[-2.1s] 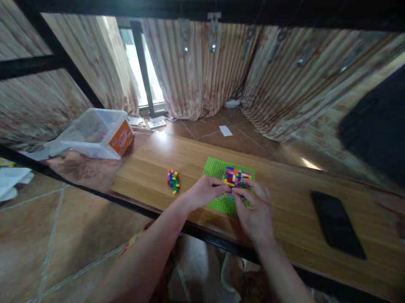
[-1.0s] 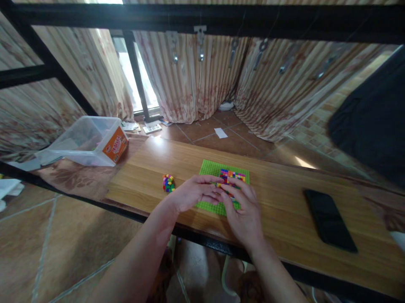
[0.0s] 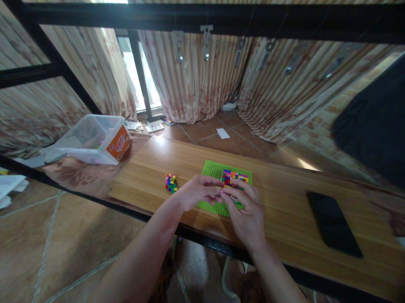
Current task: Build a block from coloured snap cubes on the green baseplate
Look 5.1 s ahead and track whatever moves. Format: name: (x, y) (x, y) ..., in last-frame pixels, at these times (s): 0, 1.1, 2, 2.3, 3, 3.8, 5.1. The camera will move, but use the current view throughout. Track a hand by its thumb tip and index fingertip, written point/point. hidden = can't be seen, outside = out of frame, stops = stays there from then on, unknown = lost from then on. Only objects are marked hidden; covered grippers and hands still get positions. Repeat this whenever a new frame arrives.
left hand: (226, 192)/(225, 188) (219, 191)/(225, 192) (222, 194)/(230, 194) (222, 194)/(231, 195) (224, 185)/(225, 193) (218, 171)/(230, 181) (222, 192)/(224, 198)
right hand: (225, 195)/(222, 192) (229, 191)/(227, 190) (233, 187)/(235, 179) (232, 187)/(236, 179) (232, 186)/(235, 176) (220, 190)/(216, 186) (226, 190)/(222, 187)

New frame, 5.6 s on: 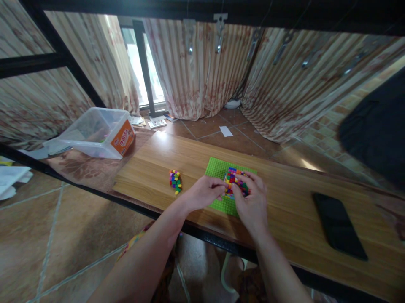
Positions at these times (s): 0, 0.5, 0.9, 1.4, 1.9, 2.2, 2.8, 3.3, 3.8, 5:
bunch of loose coloured bricks: (175, 181) (175, 181) (175, 181) (175, 181) (173, 178) hidden hidden hidden hidden (166, 167)
left hand: (228, 190)/(228, 198) (227, 191)/(228, 199) (228, 193)/(233, 199) (222, 190)/(230, 193) (145, 152)/(147, 150) (143, 153)/(147, 151) (161, 161)/(163, 159) (164, 159)/(165, 160) (166, 158)/(168, 161) (163, 156)/(163, 153)
right hand: (236, 184)/(235, 177) (234, 185)/(234, 176) (234, 184)/(233, 177) (240, 183)/(239, 176) (165, 179)/(179, 166) (167, 175)/(171, 177) (169, 177)/(172, 180) (169, 177)/(169, 177) (180, 162)/(180, 167) (188, 134)/(181, 142)

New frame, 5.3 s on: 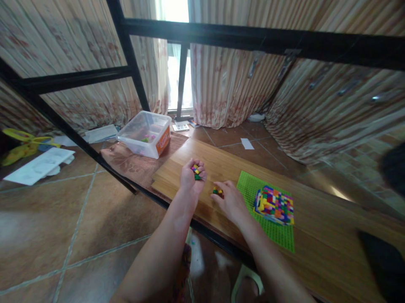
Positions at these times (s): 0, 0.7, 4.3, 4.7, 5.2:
bunch of loose coloured bricks: (197, 172) (209, 182) (198, 182) (239, 190) (259, 196)
left hand: (196, 161)/(196, 164) (208, 172)/(210, 172) (196, 170)/(197, 171) (234, 178)/(238, 177) (253, 181)/(261, 182)
right hand: (214, 195)/(213, 186) (218, 183)/(219, 183) (187, 253)/(188, 257) (266, 228)/(267, 238) (297, 205)/(290, 196)

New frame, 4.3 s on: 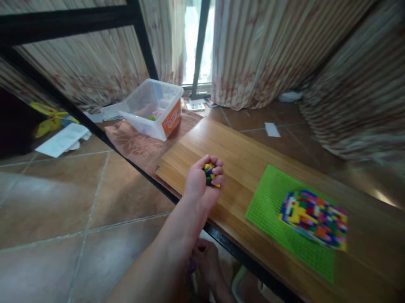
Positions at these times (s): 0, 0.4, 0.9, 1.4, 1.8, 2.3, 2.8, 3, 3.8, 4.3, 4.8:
bunch of loose coloured bricks: (211, 175) (267, 192) (296, 205) (357, 247) (334, 235) (310, 221) (297, 222) (290, 220) hidden hidden (301, 221)
left hand: (209, 158)/(211, 161) (262, 174)/(272, 175) (291, 181)/(308, 186) (398, 223)/(358, 228) (399, 230)/(352, 234) (343, 209)/(311, 206) (319, 205)/(298, 204) (305, 204)/(292, 204) (299, 203)/(293, 207) (303, 204)/(292, 207) (334, 210)/(309, 206)
right hand: (191, 246)/(193, 249) (314, 261)/(309, 271) (387, 238)/(368, 219) (387, 236)/(384, 227) (370, 235)/(357, 224) (374, 235)/(358, 223) (321, 227)/(315, 226) (312, 222)/(308, 222) (319, 216)/(325, 206) (310, 213)/(318, 200) (329, 214)/(322, 199)

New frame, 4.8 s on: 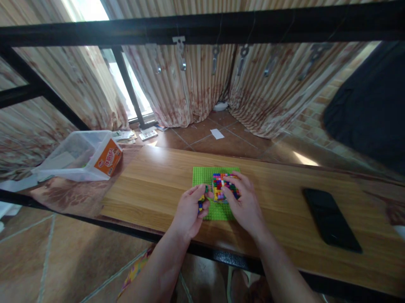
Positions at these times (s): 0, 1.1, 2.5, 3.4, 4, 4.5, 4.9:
bunch of loose coloured bricks: (202, 202) hidden hidden hidden (205, 211) (204, 211) hidden
left hand: (211, 186)/(209, 189) (212, 189)/(213, 194) (216, 196)/(225, 202) (211, 186)/(215, 184) (213, 188)/(214, 196) (214, 191)/(210, 201) (211, 193)/(209, 204)
right hand: (224, 189)/(222, 180) (221, 192)/(219, 190) (220, 190)/(218, 189) (214, 198)/(208, 194) (217, 195)/(212, 192) (215, 197)/(210, 193) (216, 198)/(212, 197)

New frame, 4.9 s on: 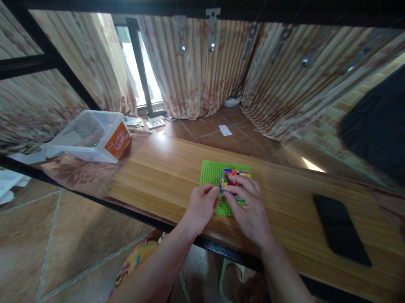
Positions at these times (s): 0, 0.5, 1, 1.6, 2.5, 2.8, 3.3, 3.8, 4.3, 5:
bunch of loose coloured bricks: hidden hidden hidden hidden (205, 184) (210, 180) (212, 181) (215, 183) (208, 182) (205, 185)
left hand: (222, 187)/(219, 198) (225, 193)/(230, 206) (228, 196)/(235, 200) (230, 200)/(236, 197) (206, 171)/(214, 167) (206, 166)/(213, 160) (210, 166)/(218, 161) (214, 168)/(224, 161) (205, 167)/(214, 163) (204, 170)/(212, 169)
right hand: (227, 193)/(223, 191) (231, 192)/(228, 192) (233, 190)/(230, 190) (232, 188)/(230, 190) (237, 178)/(234, 175) (235, 183)/(230, 179) (221, 185)/(218, 183) (228, 179)/(223, 171) (243, 173)/(238, 171) (236, 177)/(231, 177)

